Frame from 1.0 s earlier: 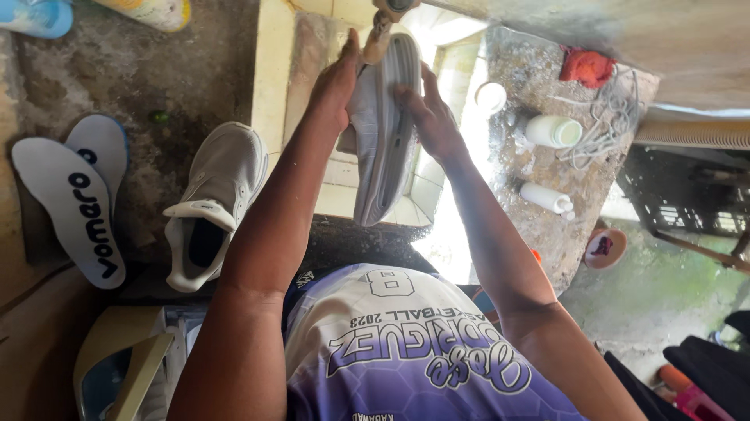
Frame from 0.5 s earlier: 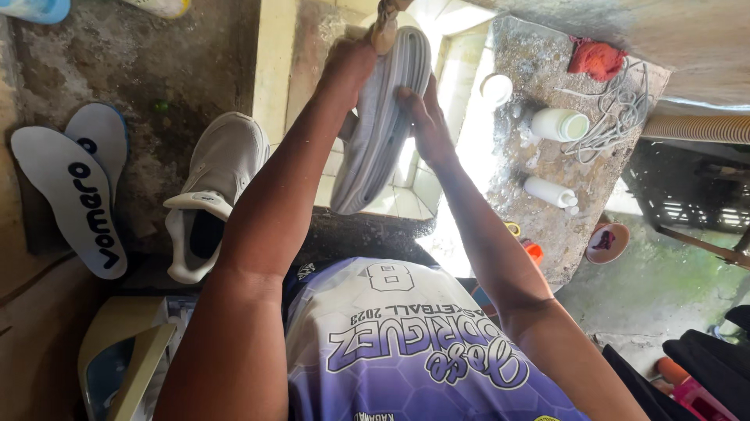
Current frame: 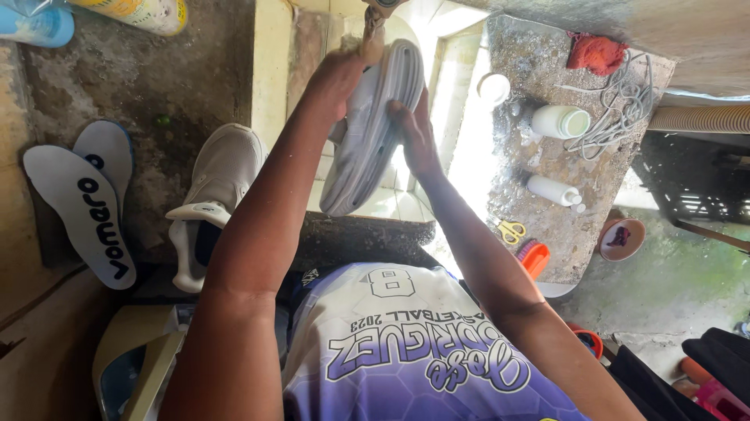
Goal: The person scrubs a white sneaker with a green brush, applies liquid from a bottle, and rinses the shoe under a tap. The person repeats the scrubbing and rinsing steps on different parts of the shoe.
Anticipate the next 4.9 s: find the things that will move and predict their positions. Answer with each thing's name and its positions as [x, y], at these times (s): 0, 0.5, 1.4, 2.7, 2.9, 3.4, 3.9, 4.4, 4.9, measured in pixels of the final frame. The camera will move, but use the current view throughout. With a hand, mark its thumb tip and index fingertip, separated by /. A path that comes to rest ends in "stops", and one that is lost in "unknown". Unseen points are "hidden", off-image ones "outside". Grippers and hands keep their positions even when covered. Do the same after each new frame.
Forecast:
white sneaker: [371, 126] [379, 121] [378, 126] [376, 176] [377, 171] [366, 127] [379, 125] [372, 135] [366, 132]
left hand: [360, 53]/[365, 58] [356, 62]/[354, 75] [365, 31]/[367, 52] [381, 159]/[373, 159] [379, 182]/[379, 148] [365, 41]/[362, 61] [370, 45]/[369, 58] [356, 85]/[357, 76] [345, 46]/[351, 67]
right hand: [396, 103]/[413, 64] [401, 91]/[426, 57] [386, 108]/[429, 47] [377, 212]/[426, 129] [376, 209]/[423, 128] [382, 118]/[431, 59] [394, 96]/[420, 55] [395, 95]/[418, 62] [392, 104]/[411, 67]

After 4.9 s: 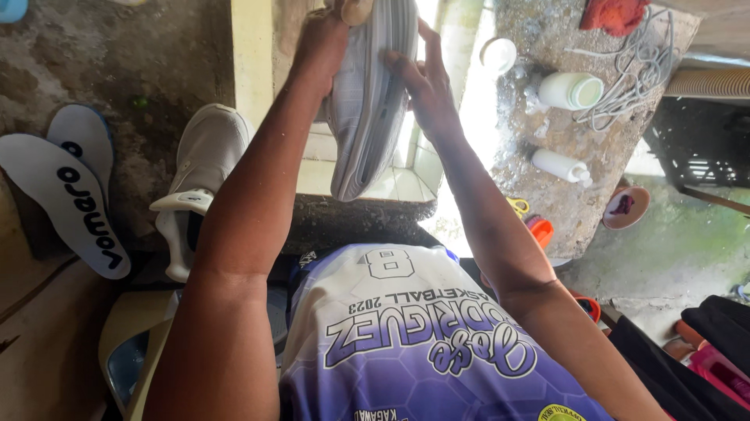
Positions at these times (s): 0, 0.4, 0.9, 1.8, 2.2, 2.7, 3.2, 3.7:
white sneaker: [370, 97] [367, 94] [376, 98] [376, 90] [373, 101] [344, 108] [316, 152] [382, 83]
left hand: outside/[356, 23] outside/[340, 18] outside/[370, 17] [347, 47]/[346, 45] [345, 12]/[352, 38] [321, 18]/[329, 31] [280, 68]/[299, 77] outside/[375, 12]
right hand: [399, 63]/[421, 23] [388, 53]/[421, 4] [394, 79]/[438, 20] [403, 40]/[428, 2] [401, 45]/[417, 14] [393, 36]/[376, 46] outside [429, 24]/outside

